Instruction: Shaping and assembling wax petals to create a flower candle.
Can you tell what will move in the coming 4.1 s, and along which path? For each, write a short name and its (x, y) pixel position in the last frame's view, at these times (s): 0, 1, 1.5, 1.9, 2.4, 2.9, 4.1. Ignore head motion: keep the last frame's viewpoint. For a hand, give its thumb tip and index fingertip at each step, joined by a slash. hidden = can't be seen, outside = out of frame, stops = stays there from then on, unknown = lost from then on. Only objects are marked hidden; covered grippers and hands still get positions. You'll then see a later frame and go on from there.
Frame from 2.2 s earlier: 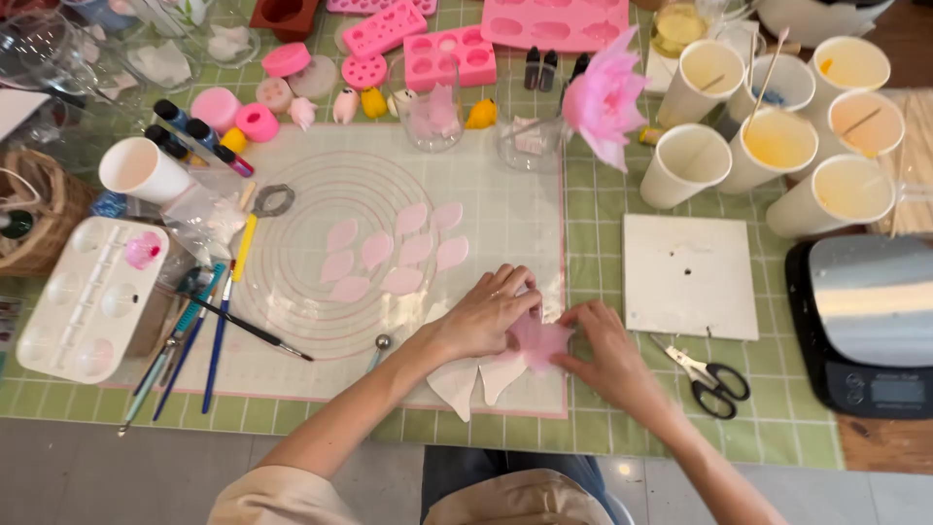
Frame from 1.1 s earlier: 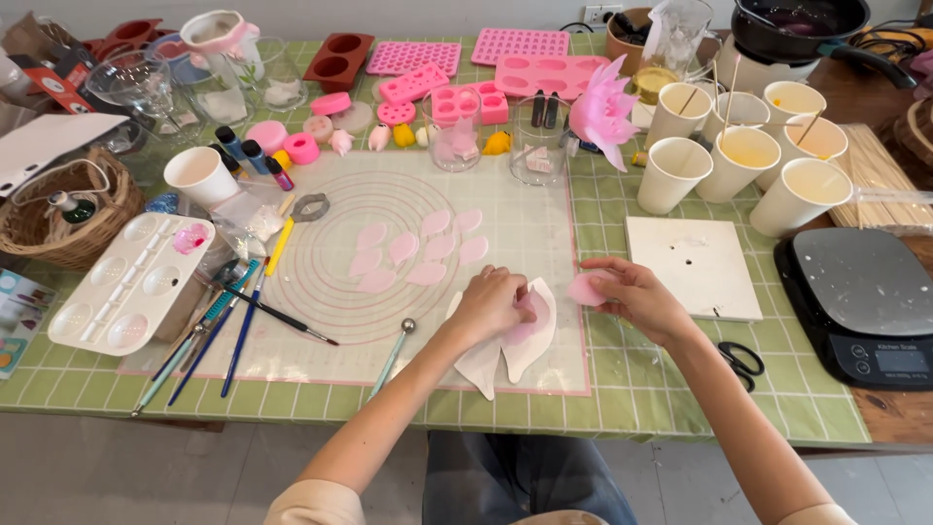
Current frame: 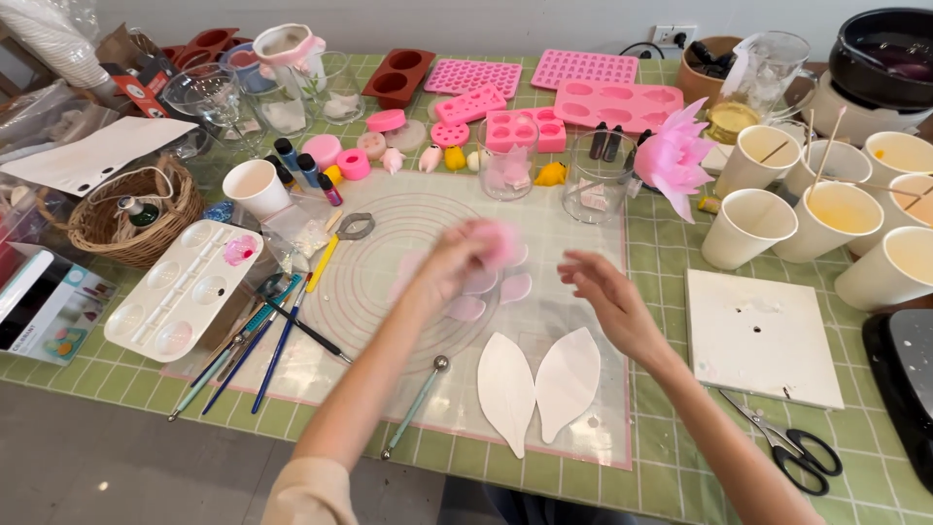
curved pink wax petal: (491, 244) (432, 183) stops
curved pink wax petal: (500, 241) (439, 182) stops
left hand: (494, 239)/(494, 224) (516, 234)/(527, 222) (522, 231)/(537, 219) (520, 233)/(537, 224) (437, 213)/(441, 209) (423, 239)/(433, 234) (446, 252)/(438, 249)
right hand: (586, 272)/(575, 245) (525, 430)/(525, 390) (528, 429)/(530, 396) (526, 432)/(530, 399) stops

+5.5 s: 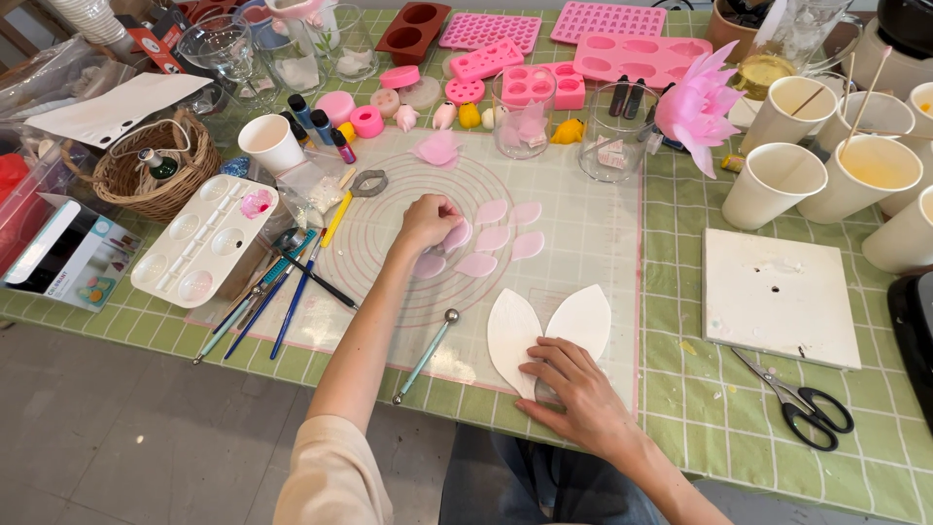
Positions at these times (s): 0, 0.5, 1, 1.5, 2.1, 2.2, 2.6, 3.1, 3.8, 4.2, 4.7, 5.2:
white leaf-shaped veiner mold half: (579, 324) (579, 324) (579, 324) (579, 324) (579, 324) (579, 324) (579, 324) (579, 324) (579, 324) (583, 323) (571, 333) (607, 323)
flat pale pink wax petal: (458, 235) (458, 235) (455, 239) (454, 236) (447, 238) (448, 237) (515, 298) (525, 346) (526, 359) (516, 370) stops
left hand: (459, 222)/(453, 221) (463, 224)/(461, 220) (458, 228)/(459, 223) (450, 229)/(450, 225) (444, 227)/(444, 224) (446, 227)/(448, 225) (494, 287)/(498, 274) (518, 355)/(508, 335) (518, 350)/(504, 352) (502, 345)/(497, 336) (490, 363)/(499, 340) (559, 287)/(564, 287)
right hand: (521, 404)/(527, 370) (521, 405)/(526, 371) (520, 405)/(525, 371) (521, 405)/(526, 372) (523, 404)/(527, 369) (525, 403)/(527, 361) (535, 318)/(522, 309) (534, 326)/(528, 326) (537, 342)/(535, 328) (524, 380)/(514, 332) (545, 396)/(560, 331) (659, 322)/(633, 319)

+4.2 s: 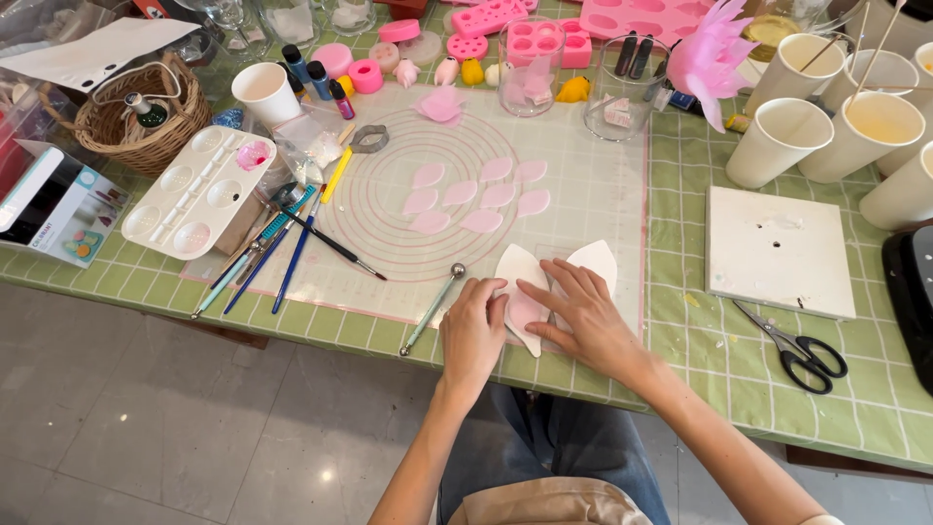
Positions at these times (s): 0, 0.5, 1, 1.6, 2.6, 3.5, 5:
white leaf-shaped veiner mold half: (590, 274) (578, 285) (614, 276) (516, 289) (515, 290) (517, 285) (515, 273)
left hand: (507, 298)/(502, 290) (494, 316)/(505, 293) (565, 241)/(568, 243) (512, 251)/(503, 240) (514, 273)/(506, 259) (513, 348)/(518, 335) (518, 328)/(508, 304)
right hand: (530, 331)/(520, 284) (549, 347)/(565, 284) (666, 272)/(639, 270) (529, 355)/(524, 332) (537, 358)/(529, 332) (546, 341)/(540, 324) (542, 319)/(535, 304)

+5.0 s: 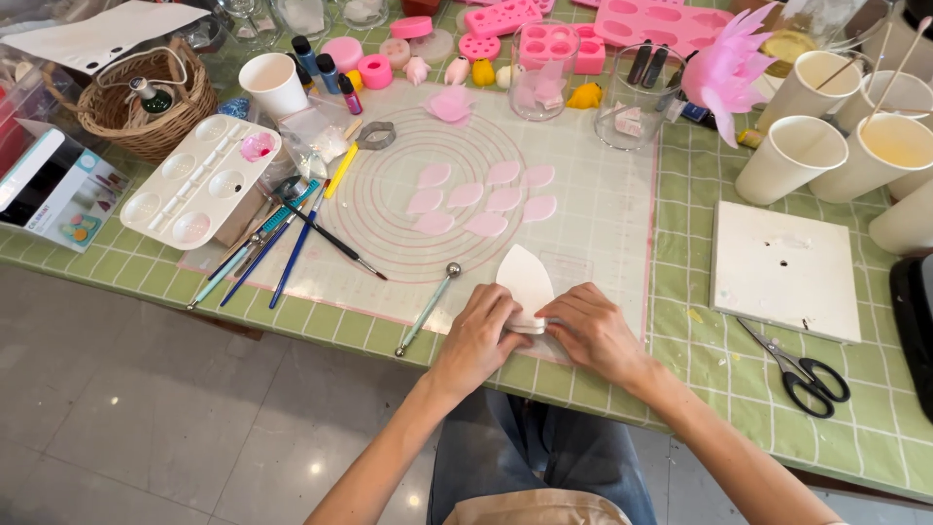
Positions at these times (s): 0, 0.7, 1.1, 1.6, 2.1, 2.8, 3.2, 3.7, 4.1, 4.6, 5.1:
left hand: (525, 339)/(516, 316) (516, 324)/(517, 299) (511, 317)/(513, 308) (522, 328)/(518, 293) (521, 321)/(511, 299) (512, 315)/(513, 287) (512, 303)/(514, 294) (519, 308)/(524, 289) (514, 311)/(520, 291) (513, 310)/(517, 288) (505, 305)/(512, 298)
right hand: (549, 331)/(543, 317) (551, 321)/(546, 302) (548, 323)/(536, 295) (548, 317)/(534, 297) (552, 314)/(533, 295) (550, 313)/(535, 290) (551, 308)/(535, 287) (550, 309)/(536, 288) (547, 309)/(533, 288) (549, 305)/(534, 285) (539, 333)/(527, 288)

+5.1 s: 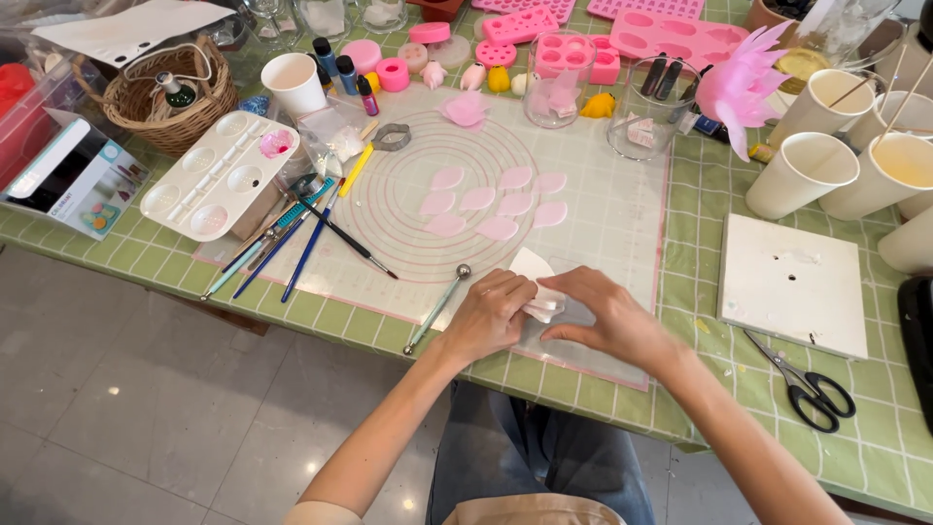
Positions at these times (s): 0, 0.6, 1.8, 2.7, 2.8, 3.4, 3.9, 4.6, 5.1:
white leaf-shaped veiner mold half: (536, 289) (534, 288) (539, 313) (543, 303) (544, 303) (543, 320) (555, 321) (569, 310) (569, 315)
white leaf-shaped veiner mold half: (535, 281) (532, 280) (537, 275) (543, 295) (544, 296) (528, 283) (512, 234) (495, 330) (495, 330)
left hand: (518, 306)/(525, 299) (522, 315)/(525, 308) (527, 296)/(526, 291) (530, 344)/(538, 330) (530, 346)/(537, 330) (509, 273)/(511, 260) (482, 241)/(468, 221) (553, 359)/(543, 322) (552, 344)/(547, 330)
right hand: (551, 334)/(540, 289) (548, 319)/(546, 295) (563, 328)/(561, 326) (559, 348)/(565, 316) (559, 349)/(565, 315) (560, 349)/(563, 313) (566, 361)/(556, 342) (568, 357)/(567, 337) (566, 357)/(567, 331)

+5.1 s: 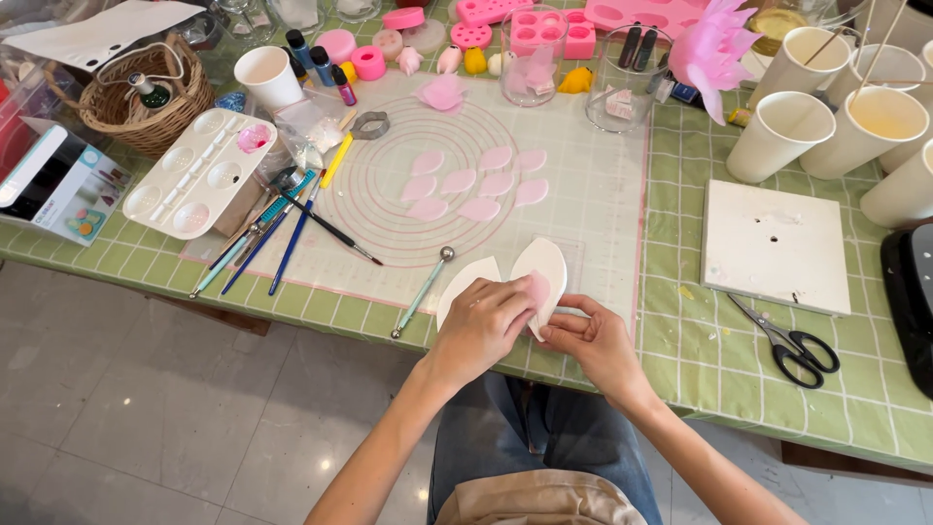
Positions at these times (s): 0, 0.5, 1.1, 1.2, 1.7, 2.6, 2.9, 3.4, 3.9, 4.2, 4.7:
white leaf-shaped veiner mold half: (541, 283) (521, 281) stops
teal metal ball tool: (423, 292) (423, 292) (423, 292) (412, 284) (534, 314) (550, 308) (547, 301) (528, 309) (556, 297) (567, 296) (569, 325)
flat pale pink wax petal: (534, 290) (505, 256) (584, 305) (582, 305) (577, 303) (585, 317) (578, 312) (579, 314) (587, 316) (597, 311) (602, 305)
left hand: (531, 315)/(525, 303) (488, 252)/(490, 250) (433, 293)/(416, 280) (419, 299)/(401, 287) (530, 329)/(507, 324) (549, 328)/(522, 327) (540, 318)/(519, 329) (526, 322)/(515, 330) (576, 322)/(576, 327) (595, 318)/(587, 319) (560, 339)/(535, 345)
right hand: (548, 328)/(548, 303) (589, 303)/(572, 300) (654, 256)/(554, 233) (655, 256)/(553, 232) (647, 254)/(547, 233) (639, 261)/(577, 241) (583, 288)/(572, 235) (625, 257)/(569, 233) (620, 267)/(593, 260) (657, 266)/(587, 234) (665, 262)/(596, 230)

